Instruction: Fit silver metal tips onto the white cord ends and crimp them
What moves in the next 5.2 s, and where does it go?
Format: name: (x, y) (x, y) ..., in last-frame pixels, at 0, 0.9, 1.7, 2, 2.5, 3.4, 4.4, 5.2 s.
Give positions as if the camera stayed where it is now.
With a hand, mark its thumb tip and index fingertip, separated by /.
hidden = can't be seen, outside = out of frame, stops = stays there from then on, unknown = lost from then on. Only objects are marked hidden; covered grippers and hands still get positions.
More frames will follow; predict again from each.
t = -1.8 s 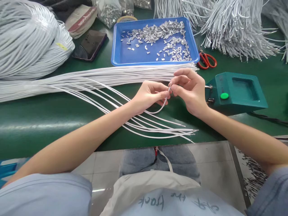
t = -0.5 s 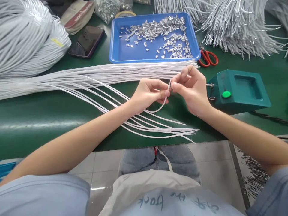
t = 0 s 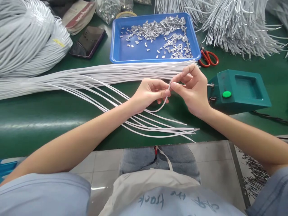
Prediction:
white cord: (160, 109) (158, 110) (158, 110) (159, 109) (159, 109) (157, 106) (153, 108) (158, 110)
left hand: (179, 93)/(171, 94) (178, 92)/(169, 94) (178, 93)/(171, 96) (177, 90)/(171, 94) (178, 91)/(171, 91) (170, 82)/(168, 87) (163, 83)/(167, 85) (172, 93)/(173, 84)
right hand: (168, 84)/(183, 80) (171, 86)/(177, 77) (170, 87)/(178, 77) (176, 78)/(178, 72) (169, 86)/(173, 76) (178, 80)/(177, 63) (169, 81)/(169, 81) (194, 89)/(199, 93)

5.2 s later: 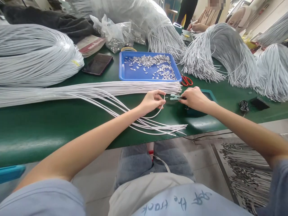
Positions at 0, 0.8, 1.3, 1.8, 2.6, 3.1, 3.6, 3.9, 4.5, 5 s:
white cord: hidden hidden hidden hidden hidden hidden hidden (159, 87) (158, 115) (159, 116)
left hand: (166, 101)/(167, 96) (165, 103)/(166, 97) (167, 100)/(165, 102) (170, 99)/(163, 100) (170, 105)/(170, 104) (160, 101)/(159, 103) (142, 89)/(144, 90) (158, 87)/(157, 92) (168, 99)/(166, 99) (172, 100)/(168, 101)
right hand: (180, 99)/(184, 102) (179, 90)/(178, 95) (183, 83)/(176, 82) (171, 94)/(167, 89) (177, 91)/(174, 87) (176, 92)/(174, 91) (177, 92)/(174, 91) (171, 98)/(166, 102) (167, 94)/(166, 88) (166, 97)/(165, 88)

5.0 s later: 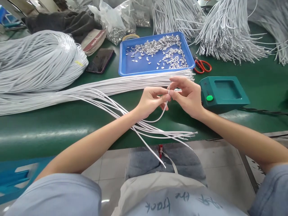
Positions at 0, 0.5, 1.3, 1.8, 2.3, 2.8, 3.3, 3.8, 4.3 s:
left hand: (176, 97)/(173, 97) (176, 99)/(172, 98) (181, 104)/(175, 100) (180, 100)/(174, 100) (179, 101)/(173, 101) (179, 101)/(173, 101) (178, 97)/(172, 99) (179, 104)/(169, 103) (180, 99)/(172, 102)
right hand: (168, 93)/(168, 82) (172, 89)/(171, 85) (169, 93)/(177, 80) (175, 86)/(181, 79) (168, 90)/(173, 74) (169, 90)/(176, 70) (173, 88)/(175, 79) (169, 93)/(171, 80) (168, 90)/(171, 81)

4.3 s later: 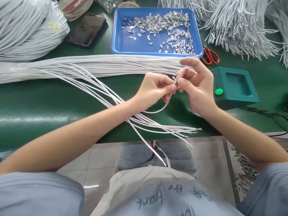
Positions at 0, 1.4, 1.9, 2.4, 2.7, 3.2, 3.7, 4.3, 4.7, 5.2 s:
white cord: (162, 109) (156, 106) (162, 109) (158, 109) (158, 108) (157, 109) (159, 109) (161, 109) (160, 108) (159, 107)
left hand: (190, 88)/(176, 92) (177, 84)/(174, 89) (189, 84)/(186, 89) (181, 85)/(179, 89) (181, 85)/(180, 89) (171, 81)/(174, 77) (170, 86)/(172, 78) (174, 87)/(173, 80) (173, 89)/(172, 81) (172, 83)/(171, 75)
right hand: (174, 76)/(178, 64) (175, 82)/(187, 77) (187, 74)/(180, 62) (180, 76)/(174, 84) (180, 76)/(179, 85) (185, 74)/(183, 74) (191, 86)/(190, 80) (185, 87)/(184, 87) (184, 87)/(184, 87) (178, 83)/(169, 74)

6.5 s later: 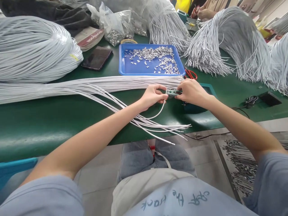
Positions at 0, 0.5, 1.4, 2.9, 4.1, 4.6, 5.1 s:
left hand: (169, 96)/(167, 91) (169, 96)/(168, 91) (171, 104)/(170, 101) (144, 84)/(147, 87) (172, 92)/(170, 94) (172, 92)/(169, 94) (174, 95)/(167, 95)
right hand: (177, 95)/(179, 95) (175, 96)/(178, 96) (183, 75)/(175, 76) (156, 103)/(150, 107) (171, 87)/(168, 80) (168, 86)/(166, 83) (167, 85)/(169, 82)

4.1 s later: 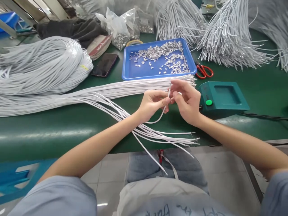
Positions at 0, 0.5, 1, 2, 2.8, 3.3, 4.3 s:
right hand: (174, 92)/(170, 84) (170, 91)/(167, 88) (170, 90)/(173, 86) (169, 92)/(171, 84) (170, 93)/(170, 83) (172, 88)/(167, 77) (178, 91)/(174, 78)

